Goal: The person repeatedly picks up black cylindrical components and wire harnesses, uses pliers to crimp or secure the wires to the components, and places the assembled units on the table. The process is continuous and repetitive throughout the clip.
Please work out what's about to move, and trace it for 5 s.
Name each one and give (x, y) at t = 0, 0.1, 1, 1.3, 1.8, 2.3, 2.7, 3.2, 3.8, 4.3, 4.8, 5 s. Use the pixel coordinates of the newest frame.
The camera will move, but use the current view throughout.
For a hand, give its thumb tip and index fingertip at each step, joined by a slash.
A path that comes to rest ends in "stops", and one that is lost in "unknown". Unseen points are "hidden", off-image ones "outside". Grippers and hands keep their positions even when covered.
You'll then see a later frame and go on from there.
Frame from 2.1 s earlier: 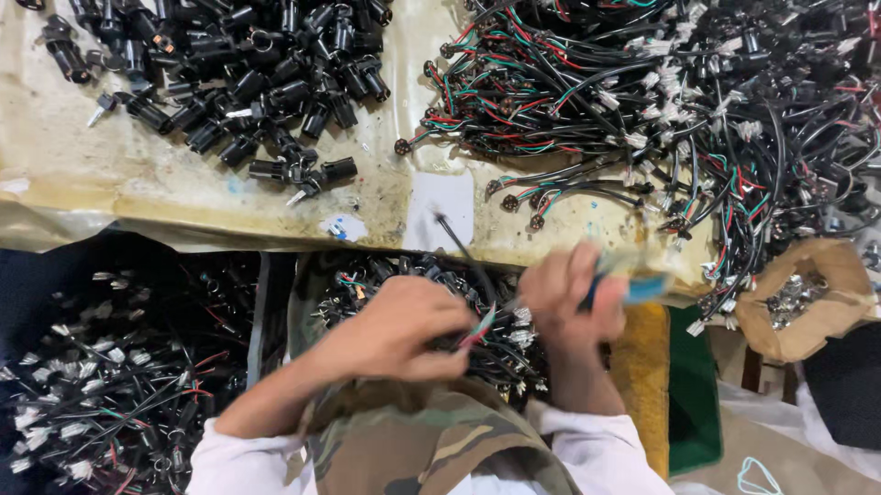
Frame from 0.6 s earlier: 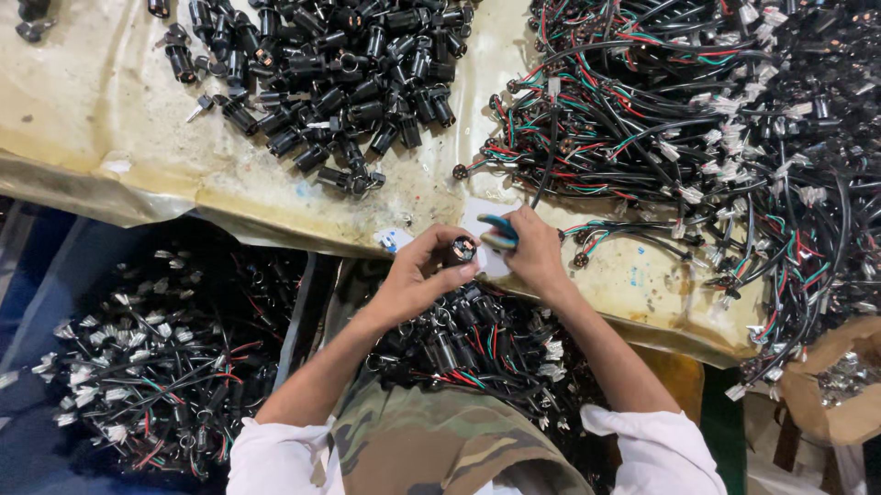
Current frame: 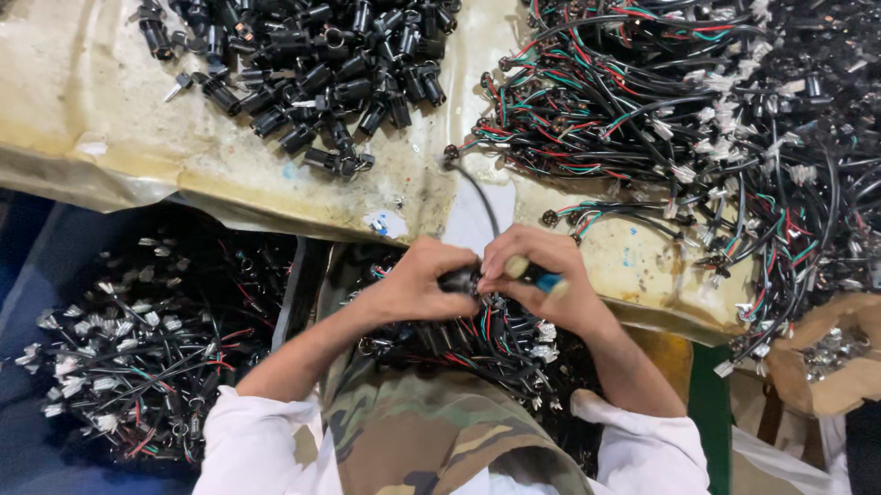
blue-handled pliers: (531, 275) (530, 283) (651, 329) (562, 223) (494, 235) (509, 241) (532, 289) (645, 318) (524, 233) (640, 288) (483, 229) (497, 234)
black cylindrical switch: (458, 281) (461, 295) (481, 328) hidden hidden hidden hidden hidden hidden hidden hidden hidden
black wire harness: (487, 206) (473, 218) (516, 264) hidden hidden hidden hidden hidden hidden hidden hidden hidden
black cylindrical switch: (322, 159) (322, 159) (322, 159) (322, 159) (338, 160) (449, 219) (480, 299) (518, 345) hidden hidden hidden hidden
black wire harness: (626, 214) (626, 214) (626, 214) (600, 214) (566, 214) (563, 212) (492, 227) (533, 255) hidden hidden hidden hidden
black cylindrical switch: hidden hidden hidden hidden hidden (356, 136) (356, 136) (356, 136) (356, 136) (345, 130) (421, 225) (438, 240)
black wire harness: hidden hidden hidden hidden (631, 227) (631, 227) (631, 227) (631, 227) (631, 227) (604, 236) (532, 160) (538, 163)
left hand: (479, 308)/(482, 285) (472, 322)/(472, 299) (494, 352)/(498, 333) (440, 371)/(484, 337) (353, 181)/(347, 153) (448, 223)/(470, 193) (491, 324)/(494, 306) (526, 366)/(516, 335) (443, 381)/(493, 358) (359, 136)/(334, 134) (448, 244)/(429, 214) (471, 259)/(451, 234)
right hand: (490, 284)/(500, 274) (489, 292)/(494, 280) (617, 328)/(596, 321) (557, 225)/(561, 210) (485, 242)/(497, 223) (492, 249)/(506, 235) (491, 296)/(498, 281) (684, 343)/(608, 337) (514, 230)/(537, 227) (601, 235)/(592, 248) (484, 242)/(492, 221) (484, 247)/(501, 229)

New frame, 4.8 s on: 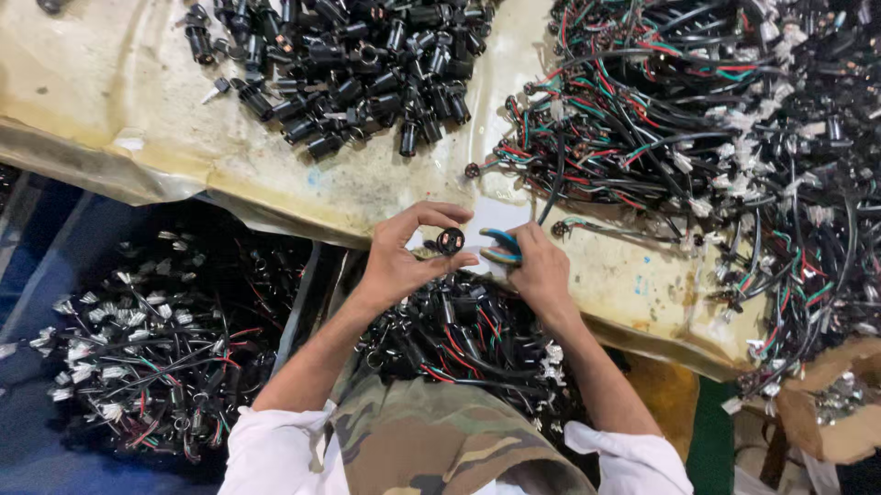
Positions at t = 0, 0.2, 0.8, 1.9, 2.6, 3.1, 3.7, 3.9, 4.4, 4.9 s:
blue-handled pliers: (500, 247) (514, 254) (628, 337) (672, 381) (584, 246) (542, 247) (558, 274) (682, 280) (557, 310) (644, 384)
black cylindrical switch: (449, 242) (463, 257) (513, 304) (536, 369) hidden hidden hidden hidden hidden hidden
black wire harness: (556, 186) (563, 190) (625, 247) (542, 291) hidden hidden hidden hidden hidden hidden
black cylindrical switch: (409, 138) (409, 138) (409, 138) (409, 138) (409, 138) (408, 133) (476, 234) (485, 242) (502, 311) (523, 376)
black wire harness: (617, 232) (617, 232) (617, 232) (617, 232) (657, 240) (615, 242) (622, 254) (657, 251) (501, 263) (538, 290)
left hand: (468, 260)/(452, 231) (489, 276)/(471, 252) (527, 336)/(514, 298) (528, 382)/(522, 358) (455, 384)/(495, 364) (422, 140)/(404, 116) (471, 219)/(485, 236) (491, 243)/(501, 245) (513, 341)/(513, 321) (536, 398)/(510, 374)
right hand: (500, 260)/(509, 241) (500, 266)/(518, 250) (557, 315)/(584, 306) (709, 435)/(625, 388) (585, 249)/(580, 218) (529, 251)/(549, 243) (545, 275)/(563, 264) (635, 261)/(659, 257) (508, 308)/(518, 297) (658, 414)/(589, 393)

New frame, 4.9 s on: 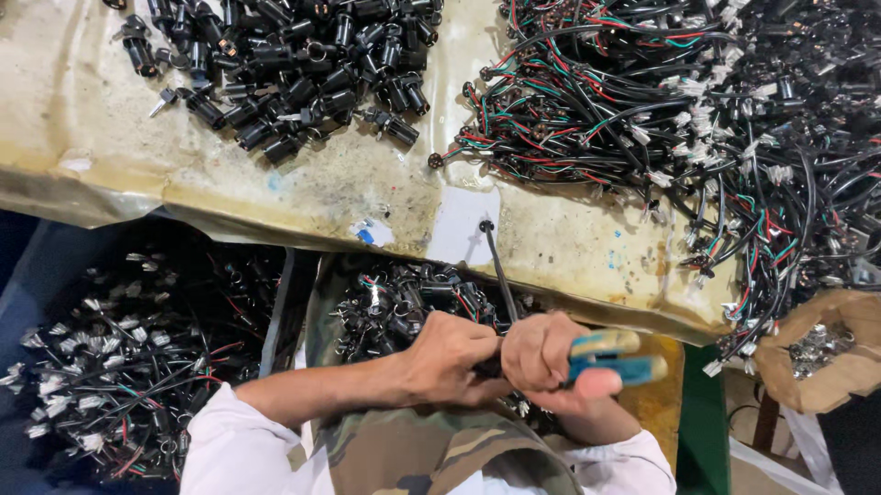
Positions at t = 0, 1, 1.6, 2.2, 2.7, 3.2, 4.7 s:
blue-handled pliers: (608, 357) (459, 234) (630, 238) (527, 283) (588, 330) (527, 163) (645, 339)
black cylindrical switch: (399, 131) (399, 132) (451, 250) (463, 295) (495, 339) hidden hidden
black wire harness: hidden (509, 189) (560, 183) (488, 234) (505, 260) hidden hidden
left hand: (511, 383)/(484, 361) (408, 143)/(414, 114) (476, 277)/(478, 248) (483, 314)/(476, 292) (513, 363)/(496, 337) (426, 289)/(465, 260) (494, 332)/(486, 316)
right hand: (623, 386)/(559, 372) (472, 240)/(467, 218) (568, 216)/(579, 229) (480, 295)/(509, 275) (596, 339)/(556, 339) (518, 173)/(530, 162) (602, 376)/(575, 339)

